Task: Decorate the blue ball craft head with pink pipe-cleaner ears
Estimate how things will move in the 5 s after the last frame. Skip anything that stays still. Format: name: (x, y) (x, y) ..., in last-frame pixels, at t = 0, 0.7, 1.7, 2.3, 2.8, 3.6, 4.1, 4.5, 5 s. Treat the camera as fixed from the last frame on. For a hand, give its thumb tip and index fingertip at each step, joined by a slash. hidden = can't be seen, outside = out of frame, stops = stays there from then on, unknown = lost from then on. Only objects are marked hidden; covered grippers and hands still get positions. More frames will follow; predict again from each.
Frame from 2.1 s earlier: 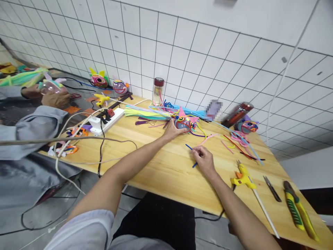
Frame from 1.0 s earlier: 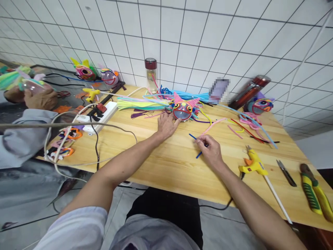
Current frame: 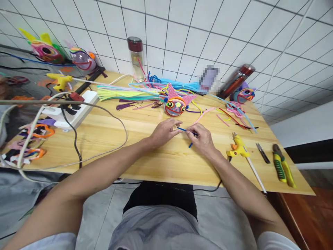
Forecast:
long dark blue pipe cleaner: (187, 131) (187, 122) (190, 129) (184, 128) (182, 129) (180, 128) stops
left hand: (180, 131)/(181, 125) (175, 124)/(172, 125) (178, 128)/(177, 130) (179, 130)/(177, 130) stops
right hand: (187, 131)/(186, 133) (214, 122)/(212, 123) (185, 128)/(183, 129) (185, 128)/(183, 130) (184, 129)/(182, 130) stops

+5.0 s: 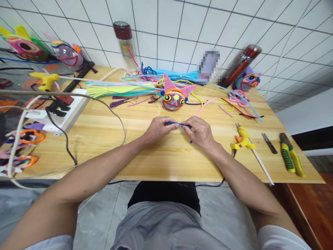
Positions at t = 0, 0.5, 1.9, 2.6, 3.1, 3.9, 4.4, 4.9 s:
long dark blue pipe cleaner: (179, 124) (181, 122) (191, 113) (193, 117) (184, 134) (187, 128) (189, 126) (189, 120)
left hand: (180, 126)/(178, 126) (181, 127)/(178, 125) (176, 120)/(175, 125) (181, 125)/(178, 118) (188, 134)/(182, 141) (189, 136)/(183, 140) (189, 139)/(183, 143) (189, 137)/(183, 140)
right hand: (183, 125)/(180, 126) (189, 121)/(186, 124) (205, 108)/(200, 110) (201, 109)/(197, 112) (193, 114)/(188, 120) (187, 121)/(186, 126) (190, 118)/(188, 124) (187, 122)/(184, 126)

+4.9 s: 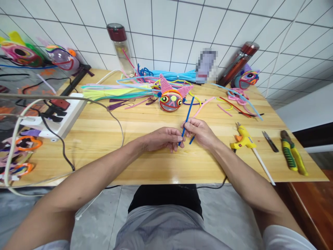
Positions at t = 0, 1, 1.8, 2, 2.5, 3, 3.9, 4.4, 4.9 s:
long dark blue pipe cleaner: (187, 121) (190, 118) (189, 119) (187, 122) (187, 124) (187, 130) (184, 139) (181, 143) (181, 142)
left hand: (187, 139)/(181, 141) (187, 141)/(185, 143) (188, 137)/(184, 138) (187, 136)/(181, 138) (188, 139)/(182, 140) (190, 145)/(182, 144) (190, 146)/(179, 146) (190, 141)/(179, 143) (188, 139)/(179, 141)
right hand: (185, 123)/(183, 127) (186, 120)/(186, 126) (185, 120)/(184, 126) (184, 123)/(184, 125) (186, 120)/(187, 124) (188, 117)/(189, 123) (187, 118)/(189, 123) (185, 121)/(186, 126) (187, 120)/(183, 122)

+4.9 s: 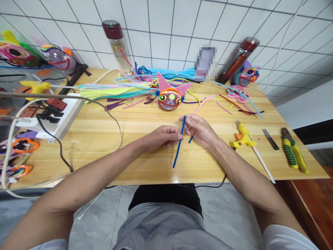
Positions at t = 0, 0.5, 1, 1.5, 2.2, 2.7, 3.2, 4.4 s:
long dark blue pipe cleaner: (180, 142) (181, 138) (183, 134) (186, 129) (181, 135) (172, 121) (174, 124) (174, 121)
left hand: (187, 139)/(177, 141) (188, 141)/(178, 143) (187, 141)/(178, 144) (187, 143)/(177, 146) (181, 126)/(176, 129) (174, 115)/(167, 122) (178, 123)/(173, 127) (173, 115)/(168, 121)
right hand: (185, 119)/(181, 121) (188, 116)/(186, 119) (189, 115)/(186, 120) (189, 115)/(186, 122) (178, 131)/(181, 142) (176, 127)/(175, 131) (176, 129)/(178, 134) (176, 127)/(177, 132)

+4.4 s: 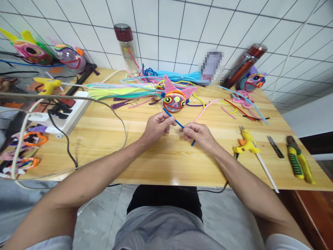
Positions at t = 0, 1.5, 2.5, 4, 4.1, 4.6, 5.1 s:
long dark blue pipe cleaner: (178, 123) (174, 115) (180, 117) (184, 123) (183, 124) (180, 124) (179, 124)
left hand: (178, 117)/(172, 123) (170, 112)/(169, 121) (173, 115)/(170, 116) (178, 124)/(177, 128) (176, 123)/(177, 129) (179, 124)/(177, 123) (166, 110)/(157, 100)
right hand: (181, 129)/(181, 134) (193, 118)/(192, 124) (192, 119)/(191, 120) (189, 124)/(187, 125) (188, 123)/(186, 124) (188, 123)/(187, 127) (191, 120)/(189, 116)

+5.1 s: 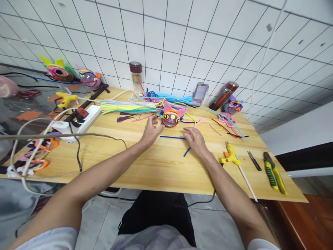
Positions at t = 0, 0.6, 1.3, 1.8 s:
left hand: (163, 125)/(156, 116) (171, 125)/(165, 113) (172, 128)/(165, 118) (172, 130)/(164, 113)
right hand: (184, 134)/(182, 131) (176, 121)/(177, 117) (178, 125)/(180, 119) (177, 127)/(180, 120)

